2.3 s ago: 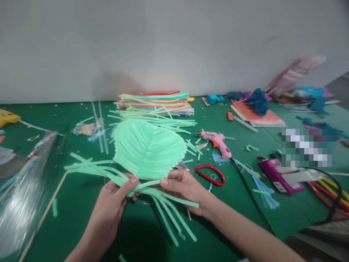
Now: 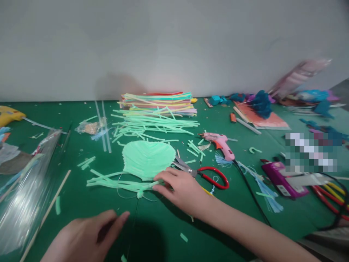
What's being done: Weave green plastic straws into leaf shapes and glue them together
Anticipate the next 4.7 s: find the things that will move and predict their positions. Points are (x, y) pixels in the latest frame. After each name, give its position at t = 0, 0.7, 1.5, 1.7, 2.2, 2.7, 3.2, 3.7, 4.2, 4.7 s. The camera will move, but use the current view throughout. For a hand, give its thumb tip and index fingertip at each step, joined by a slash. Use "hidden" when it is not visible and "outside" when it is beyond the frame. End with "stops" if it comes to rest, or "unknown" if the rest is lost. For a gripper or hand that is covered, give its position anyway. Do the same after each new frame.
green woven leaf on wire frame: (146, 162) (142, 170) stops
right hand: (155, 189)/(154, 181) (163, 184)/(163, 188) (172, 185)/(175, 191) (172, 185)/(175, 191) (171, 185)/(173, 190) (162, 189)/(165, 190) (161, 192)/(159, 189) (163, 190)/(159, 192) (164, 190)/(161, 192) (163, 186)/(161, 186)

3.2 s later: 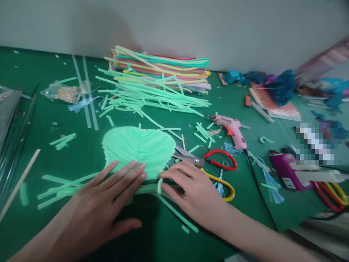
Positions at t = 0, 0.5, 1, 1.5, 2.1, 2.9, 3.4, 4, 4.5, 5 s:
green woven leaf on wire frame: (138, 155) (138, 156) (138, 154) (139, 152) (138, 153) (138, 152) (138, 153) (138, 152) (129, 156) (121, 166)
left hand: (137, 212)/(147, 175) (144, 218)/(149, 176) (143, 216)/(150, 174) (149, 219)/(163, 172) (152, 225)/(169, 180) (153, 229)/(161, 186) (148, 224)/(168, 181) (145, 228)/(165, 184) (86, 196)/(89, 194) (104, 216)/(113, 203)
right hand: (163, 184)/(160, 179) (165, 182)/(160, 182) (167, 181)/(162, 183) (166, 176)/(163, 175) (171, 173)/(167, 177) (162, 176)/(164, 181) (161, 200)/(162, 180) (153, 216)/(164, 177) (176, 180)/(168, 183) (163, 180)/(149, 170)

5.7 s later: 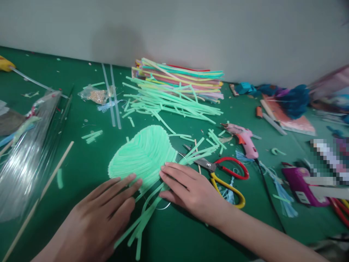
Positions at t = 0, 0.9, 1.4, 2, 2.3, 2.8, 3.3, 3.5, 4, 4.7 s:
green woven leaf on wire frame: (144, 160) (143, 158) (144, 158) (144, 159) (144, 158) (144, 159) (144, 159) (146, 157) (148, 152) (145, 159)
left hand: (119, 212)/(136, 206) (118, 218)/(140, 215) unknown
right hand: (163, 195)/(160, 176) (166, 189)/(164, 176) (163, 191)/(163, 179) (164, 194)/(160, 175) (156, 211)/(154, 180) (147, 232)/(143, 190) (145, 242)/(144, 192) (145, 244)/(148, 196) (148, 252)/(146, 194) (172, 200)/(166, 184)

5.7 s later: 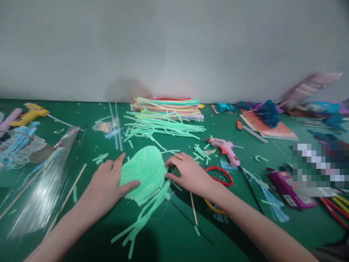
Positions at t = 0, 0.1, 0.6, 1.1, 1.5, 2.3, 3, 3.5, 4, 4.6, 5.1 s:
green woven leaf on wire frame: (144, 175) (147, 175) (148, 157) (157, 151) (160, 149) (161, 150) (146, 158) (144, 155) (146, 159) (142, 160) (121, 154)
right hand: (166, 176)/(166, 168) (167, 176)/(168, 168) (182, 168)/(185, 170) (189, 161)/(185, 169) (190, 159)/(187, 168) (187, 160)/(185, 167) (168, 188)/(167, 180) (188, 169)/(182, 160) (179, 179)/(181, 175) (212, 151)/(213, 150) (229, 148)/(237, 149)

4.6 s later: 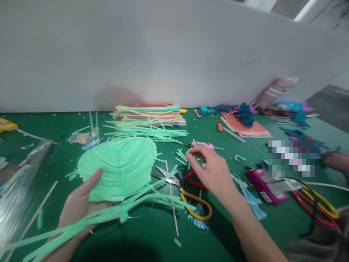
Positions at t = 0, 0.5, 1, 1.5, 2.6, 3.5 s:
green woven leaf on wire frame: (119, 171) (98, 166) (113, 171) stops
pink hot glue gun: (206, 147) (211, 147) (193, 154) (183, 164) stops
left hand: (102, 171)/(119, 164) (74, 169)/(99, 172) (94, 172)/(113, 162) (97, 169)/(112, 162) (96, 169)/(110, 163) (97, 170)/(110, 166)
right hand: (188, 156)/(190, 155) (208, 151)/(216, 151) (189, 164)/(203, 158) (183, 170)/(195, 175) stops

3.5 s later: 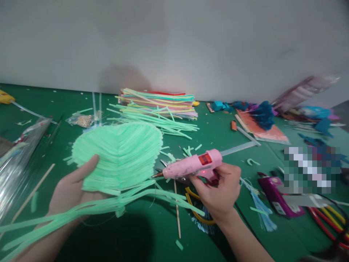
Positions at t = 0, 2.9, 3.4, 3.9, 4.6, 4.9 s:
pink hot glue gun: (198, 164) (216, 152) stops
right hand: (192, 168)/(207, 178) (173, 168)/(175, 172) (172, 175)/(174, 180) (165, 176)/(168, 154) (156, 178)/(156, 173) (152, 180)/(155, 174)

